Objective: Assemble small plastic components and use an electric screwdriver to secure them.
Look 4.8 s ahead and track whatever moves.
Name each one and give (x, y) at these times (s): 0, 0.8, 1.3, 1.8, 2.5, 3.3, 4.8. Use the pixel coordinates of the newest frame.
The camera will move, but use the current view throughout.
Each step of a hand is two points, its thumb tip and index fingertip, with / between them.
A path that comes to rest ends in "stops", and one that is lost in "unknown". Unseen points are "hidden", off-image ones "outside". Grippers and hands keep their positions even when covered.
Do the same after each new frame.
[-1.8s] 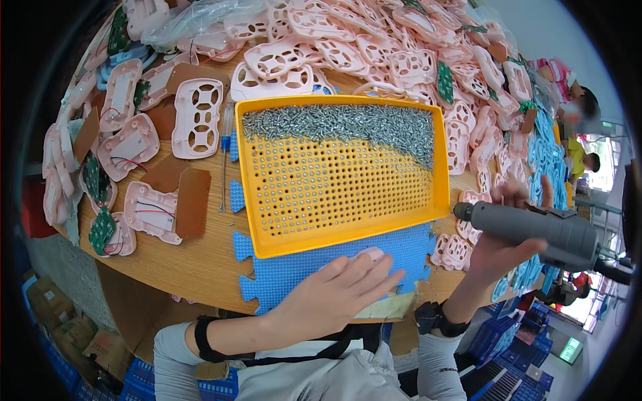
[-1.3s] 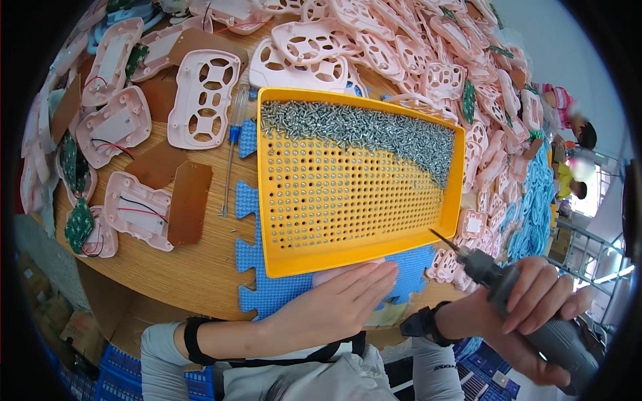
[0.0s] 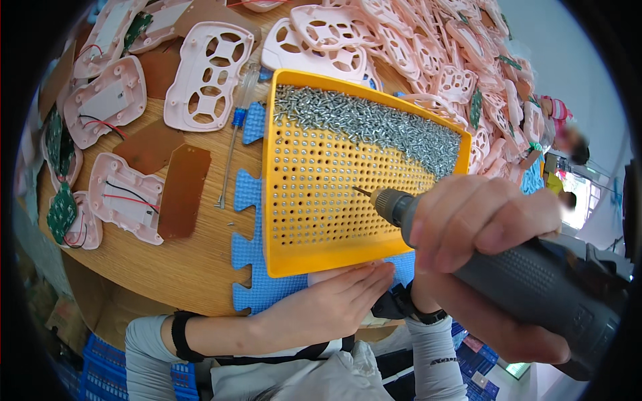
grey electric screwdriver: (497, 266) (481, 339) (469, 336) (478, 342) (477, 276) (493, 346) (426, 377)
left hand: (354, 308)/(377, 277) (358, 303)/(375, 280) (352, 308)/(370, 283) (358, 300)/(374, 279) (355, 310)/(380, 277) (356, 304)/(378, 277) (359, 292)/(385, 269)
right hand: (548, 400)/(526, 238) (464, 365)/(476, 344) (444, 348)/(437, 337) (500, 394)/(506, 372) outside/(496, 233) outside/(530, 369) outside/(424, 400)

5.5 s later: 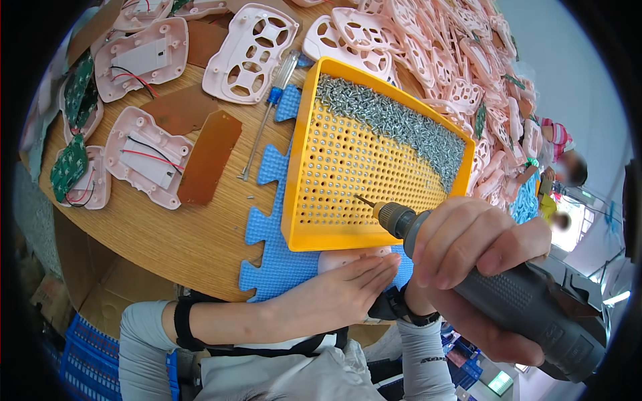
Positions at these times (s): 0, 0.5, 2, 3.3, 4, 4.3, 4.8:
grey electric screwdriver: (487, 281) (509, 301) (480, 343) (484, 305) (402, 372) (393, 372) (383, 373)
pink toy game controller: (351, 260) (355, 253) (365, 256) (357, 256) (365, 271) stops
left hand: (359, 297)/(388, 267) (360, 298)/(385, 267) (351, 283)/(383, 260) (347, 287)/(376, 261) (347, 286)/(383, 252) (354, 284)/(392, 252) (353, 282)/(389, 253)
right hand: (506, 384)/(494, 269) (521, 365)/(537, 334) (452, 361)/(455, 354) (491, 378)/(489, 320) outside/(411, 400) outside/(406, 396) outside/(391, 396)

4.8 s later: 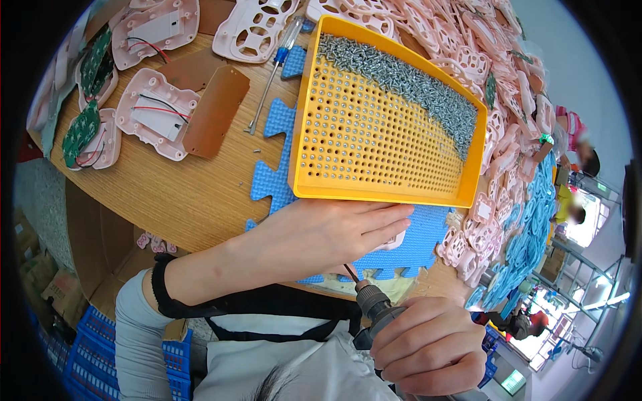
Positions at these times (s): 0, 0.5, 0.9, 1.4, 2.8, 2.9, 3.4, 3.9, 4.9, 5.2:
grey electric screwdriver: (401, 339) (403, 339) (406, 332) (389, 340) (521, 300) (516, 290) (545, 238) stops
pink toy game controller: (381, 241) (381, 241) (381, 241) (383, 240) (355, 283) (355, 299) (367, 335) (372, 332) (366, 338) (366, 334)
left hand: (367, 251)/(405, 218) (363, 258)/(408, 220) (365, 258)/(406, 215) (367, 250)/(400, 221) (346, 267)/(363, 260) (335, 265)/(361, 273) (363, 343)/(372, 310) (350, 340)/(366, 306) (357, 343)/(367, 316) (356, 340)/(364, 316)
right hand: (399, 386)/(409, 377) (400, 388)/(416, 374) (402, 382)/(420, 368) (401, 381)/(409, 373) (489, 300)/(510, 249) (467, 283)/(510, 271) (393, 329)/(404, 302) (398, 328)/(409, 301) (383, 340)/(401, 313) (385, 333)/(398, 313)

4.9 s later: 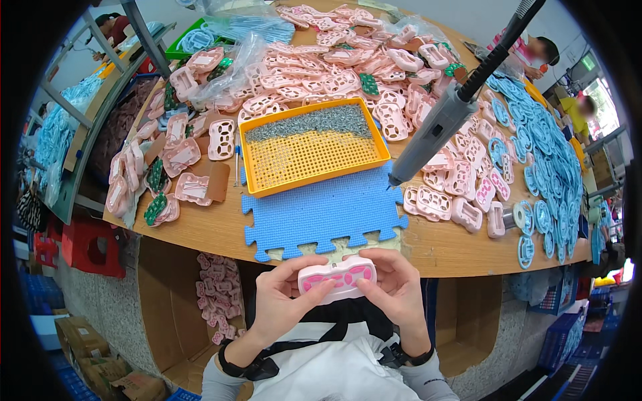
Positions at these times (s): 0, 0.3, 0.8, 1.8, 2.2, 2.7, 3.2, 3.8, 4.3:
pink toy game controller: (337, 281) (337, 279) (337, 278) (223, 305) hidden hidden hidden hidden hidden
pink shell with wired circuit board: hidden hidden hidden hidden (423, 114) (452, 129) (454, 238) (225, 204) (167, 138)
left hand: (329, 286)/(325, 258) (329, 285)/(327, 262) (323, 282)/(323, 258) (221, 301)/(218, 287) (248, 295)/(242, 269) (305, 297)/(309, 262) (374, 208)/(408, 236) (214, 200)/(203, 170) (151, 121)/(143, 110)
right hand: (358, 283)/(360, 252) (356, 275)/(359, 254) (348, 276)/(356, 251) (433, 203)/(432, 187) (416, 130)/(434, 102) (451, 131)/(477, 115) (447, 267)/(497, 209) (346, 259)/(352, 206) (451, 147)/(456, 137)

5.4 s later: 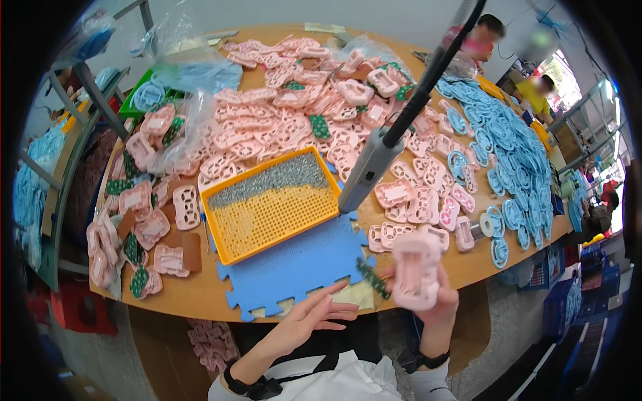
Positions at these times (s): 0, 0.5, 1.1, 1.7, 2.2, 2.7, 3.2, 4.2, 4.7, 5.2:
pink shell with wired circuit board: (415, 271) (301, 279) (276, 304) (295, 315) (306, 300) (317, 286) (292, 269) (291, 264) (284, 269) (293, 265)
left hand: (327, 297)/(343, 284) (307, 340)/(274, 277) (249, 279)/(249, 260) (291, 270)/(300, 269) (334, 270)/(317, 263) (307, 268)/(303, 254) (277, 270)/(268, 267) (286, 260)/(282, 249) (277, 261)/(267, 252) (290, 262)/(280, 249)
right hand: (437, 291)/(408, 238) (307, 315)/(328, 246) (301, 321)/(272, 308) (321, 325)/(292, 322) (320, 317)/(296, 307) (317, 305)/(311, 279) (309, 288)/(305, 260) (307, 245)/(304, 228) (303, 272)/(298, 261) (311, 273)/(305, 262)

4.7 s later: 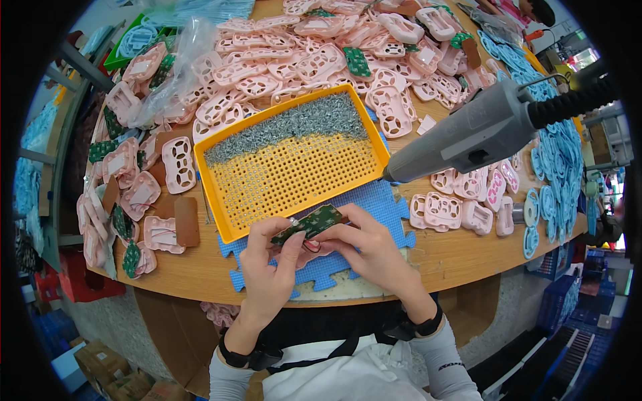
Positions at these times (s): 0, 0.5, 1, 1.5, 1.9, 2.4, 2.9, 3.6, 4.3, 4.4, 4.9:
pink shell with wired circuit board: (306, 246) (318, 239) (311, 238) (306, 234) (308, 234) (306, 235) (305, 235) (306, 235) (304, 236) stops
left hand: (299, 236)/(285, 223) (315, 238)/(302, 220) (314, 243)/(304, 226) (300, 249)/(299, 234) (294, 254)/(304, 237) (283, 267)/(291, 248) (284, 268)/(290, 246) (284, 266)/(290, 247) (283, 263)/(289, 247) (283, 262)/(290, 247) (280, 262)/(285, 244)
right hand: (330, 247)/(324, 235) (339, 249)/(333, 235) (338, 260)/(328, 242) (340, 263)/(330, 246) (338, 266)/(334, 253) (342, 261)/(325, 245) (332, 241)/(332, 215) (325, 241)/(330, 218) (335, 241)/(329, 225) (345, 244)/(338, 229) (337, 260)/(324, 247)

